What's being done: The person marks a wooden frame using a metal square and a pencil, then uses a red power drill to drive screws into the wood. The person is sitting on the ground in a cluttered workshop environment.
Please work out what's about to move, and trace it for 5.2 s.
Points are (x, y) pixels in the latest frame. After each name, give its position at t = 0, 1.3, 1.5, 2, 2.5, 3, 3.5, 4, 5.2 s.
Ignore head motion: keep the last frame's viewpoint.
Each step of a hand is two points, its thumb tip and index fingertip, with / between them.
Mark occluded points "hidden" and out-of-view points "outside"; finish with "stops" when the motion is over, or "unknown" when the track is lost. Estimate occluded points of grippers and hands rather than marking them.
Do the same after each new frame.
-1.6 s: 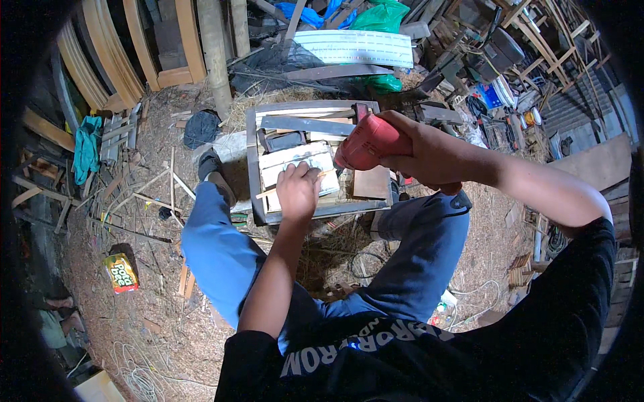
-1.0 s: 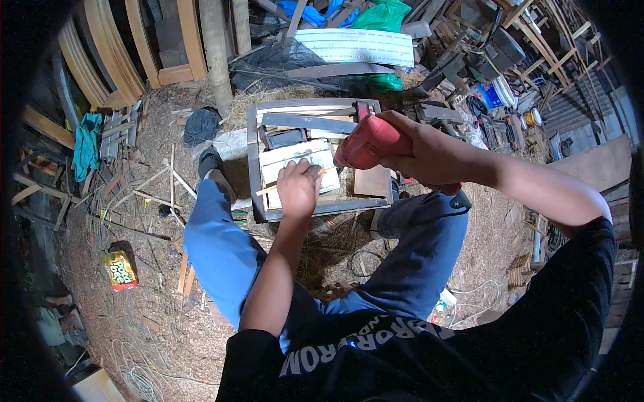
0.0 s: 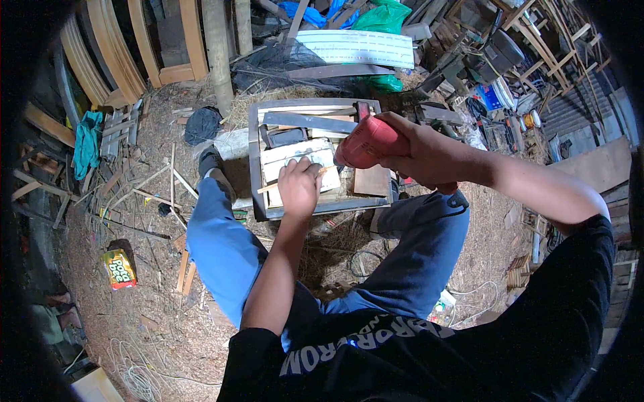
red power drill: (372, 142) (373, 143) (373, 142) (375, 138) (381, 131) (377, 139) stops

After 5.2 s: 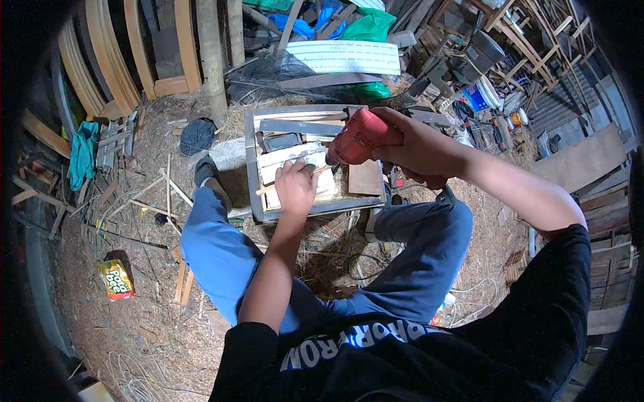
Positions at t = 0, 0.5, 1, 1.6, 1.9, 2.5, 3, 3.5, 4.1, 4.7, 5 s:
right hand: (374, 157)/(364, 118) (372, 159)/(366, 120) (369, 155)/(358, 112) (365, 159)/(357, 121) (366, 157)/(354, 115) (365, 156)/(353, 117) (367, 156)/(351, 112) (367, 156)/(348, 112) stops

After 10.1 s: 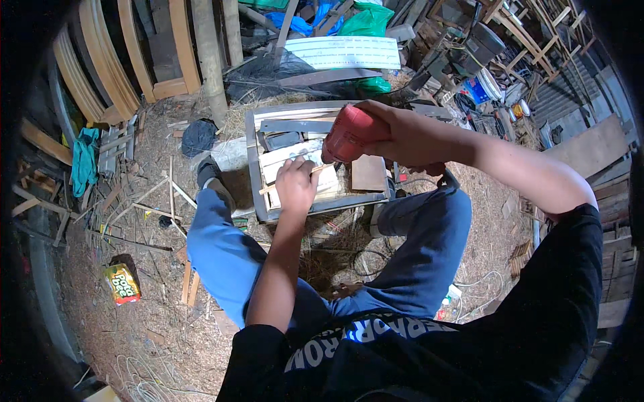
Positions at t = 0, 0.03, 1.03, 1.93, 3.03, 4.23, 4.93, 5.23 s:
right hand: (364, 153)/(349, 109) (364, 153)/(350, 110) (361, 151)/(346, 123) (360, 147)/(346, 115) (361, 154)/(347, 115) (358, 155)/(342, 114) (357, 154)/(341, 119) (360, 152)/(346, 123)

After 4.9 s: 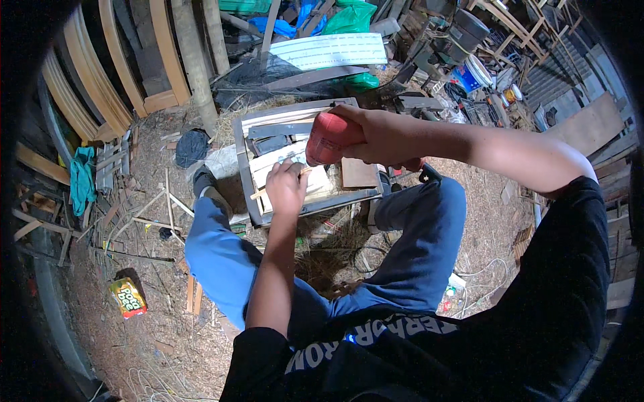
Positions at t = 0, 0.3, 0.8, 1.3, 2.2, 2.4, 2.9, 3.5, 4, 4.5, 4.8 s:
red power drill: (334, 137) (335, 136) (341, 123) (344, 128) (336, 133) (337, 133) (337, 133) (337, 134) (334, 134) (327, 132) (328, 131)
right hand: (342, 152)/(324, 119) (345, 150)/(330, 122) (350, 142)/(333, 102) (352, 148)/(339, 103) (343, 153)/(336, 114) (342, 151)/(334, 114) (346, 152)/(332, 107) (348, 151)/(333, 106) (344, 153)/(327, 108) (336, 151)/(323, 119) (337, 150)/(324, 115)

